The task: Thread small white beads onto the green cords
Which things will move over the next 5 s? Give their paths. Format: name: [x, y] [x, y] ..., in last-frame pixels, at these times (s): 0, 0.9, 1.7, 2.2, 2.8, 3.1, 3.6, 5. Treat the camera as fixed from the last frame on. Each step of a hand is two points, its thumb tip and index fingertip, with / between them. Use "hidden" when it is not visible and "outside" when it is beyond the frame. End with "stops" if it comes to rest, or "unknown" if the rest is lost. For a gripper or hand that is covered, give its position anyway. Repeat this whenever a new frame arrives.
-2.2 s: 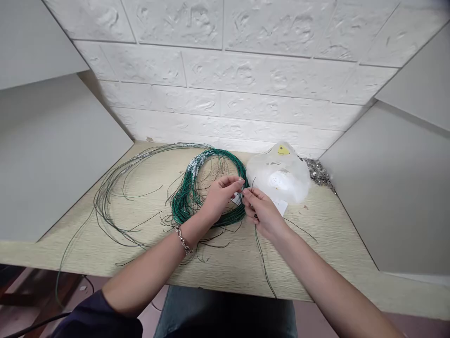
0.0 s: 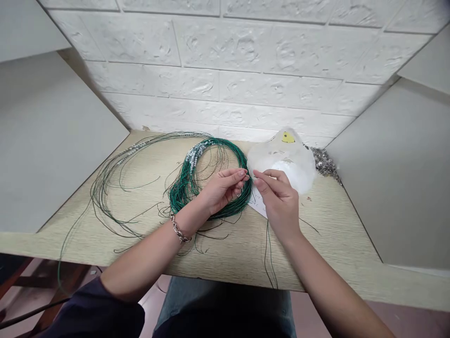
green cord with white beads: [267, 218] [257, 185] [257, 187] [257, 187] [256, 184] [255, 186] [254, 186] [252, 214]
right hand: [256, 181]/[251, 173] [251, 181]/[247, 181] [250, 182]/[246, 184] [251, 181]/[246, 186] [251, 182]/[246, 182] [251, 182]/[250, 184] [249, 179]/[247, 181] unknown

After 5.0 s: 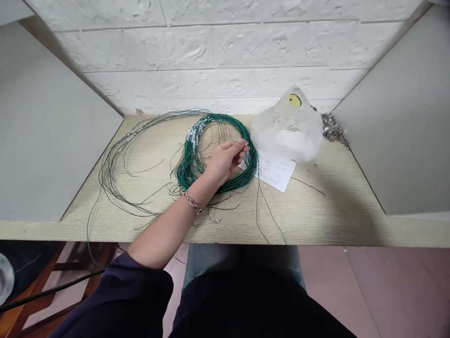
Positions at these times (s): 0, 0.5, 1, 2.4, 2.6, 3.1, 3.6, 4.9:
green cord with white beads: [259, 180] [255, 174] [253, 171] [254, 178] [260, 175] [279, 181] [286, 179] [279, 179]
left hand: [246, 139]/[248, 145] [250, 144]/[251, 150] [249, 138]/[248, 149] [247, 141]/[248, 149] [241, 127]/[248, 139] [284, 137]/[288, 140] unknown

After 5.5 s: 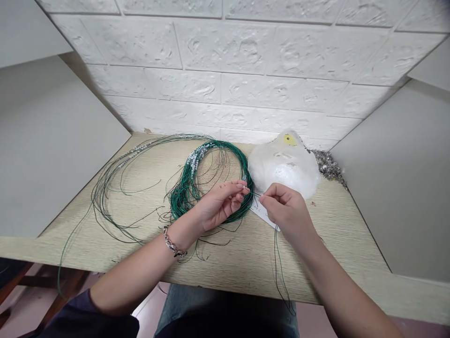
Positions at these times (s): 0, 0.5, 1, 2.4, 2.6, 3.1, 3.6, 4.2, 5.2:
green cord with white beads: [276, 227] [275, 227] [275, 228] [266, 204] [266, 204] [263, 205] [263, 201] [265, 200] [265, 205]
left hand: [243, 187]/[246, 185] [244, 188]/[249, 185] [245, 190]/[247, 186] [247, 195]/[251, 191] stops
right hand: [258, 199]/[268, 205] [260, 200]/[269, 206] [261, 200]/[270, 206] [255, 197]/[252, 199] [254, 197]/[252, 200] [255, 199]/[251, 201] [253, 198]/[252, 201] [259, 197]/[252, 197] [256, 197]/[252, 201]

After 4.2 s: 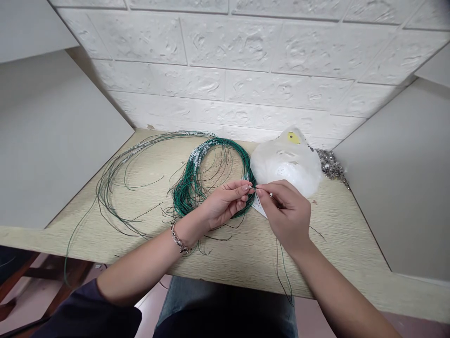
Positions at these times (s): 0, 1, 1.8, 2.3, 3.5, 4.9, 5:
right hand: [262, 193]/[255, 192] [259, 193]/[254, 197] [259, 195]/[254, 198] [259, 195]/[256, 199] [261, 198]/[258, 202] [259, 194]/[255, 195] [259, 193]/[255, 194]

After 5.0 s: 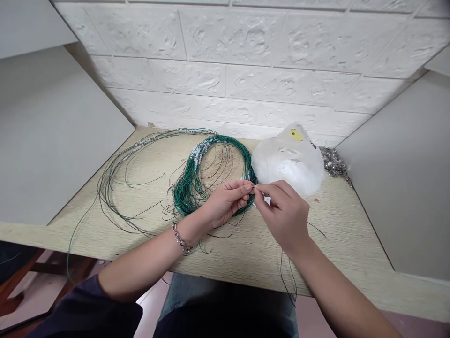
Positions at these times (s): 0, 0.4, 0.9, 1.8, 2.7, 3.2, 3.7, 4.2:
green cord with white beads: [266, 197] [266, 196] [267, 199] [268, 199] [268, 199] [267, 199] [264, 213] [249, 208]
left hand: [253, 188]/[254, 189] [253, 187]/[253, 188] [253, 188]/[254, 188] [252, 189]/[253, 189] [254, 187]/[254, 189] [252, 185]/[252, 190] [249, 181]/[247, 190] [232, 169]/[232, 172]
right hand: [260, 191]/[256, 192] [258, 190]/[255, 190] [258, 190]/[255, 192] [260, 192]/[257, 197] [260, 192]/[258, 195] [254, 191]/[251, 188] [254, 189]/[252, 190] [248, 190]/[244, 190]

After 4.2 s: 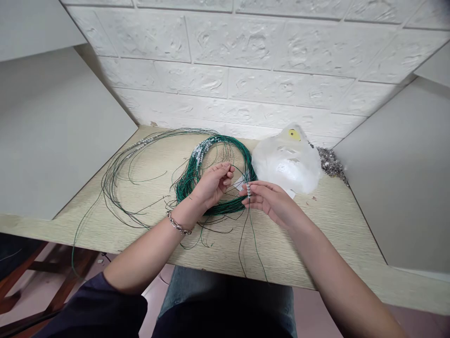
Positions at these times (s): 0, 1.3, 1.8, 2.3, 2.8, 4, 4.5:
green cord with white beads: [249, 203] [249, 203] [260, 206] [264, 206] [264, 208] [270, 205] [272, 205]
left hand: [233, 166]/[233, 169] [234, 166]/[235, 171] [247, 177]/[246, 182] [246, 178]/[249, 181] [244, 178]/[249, 179] [244, 174]/[248, 177] [244, 175]/[244, 177]
right hand: [248, 186]/[244, 187] [247, 189]/[245, 192] [255, 179]/[254, 182] [259, 177]/[258, 181] [255, 179]/[254, 186] [259, 179]/[259, 185] [261, 180]/[262, 187]

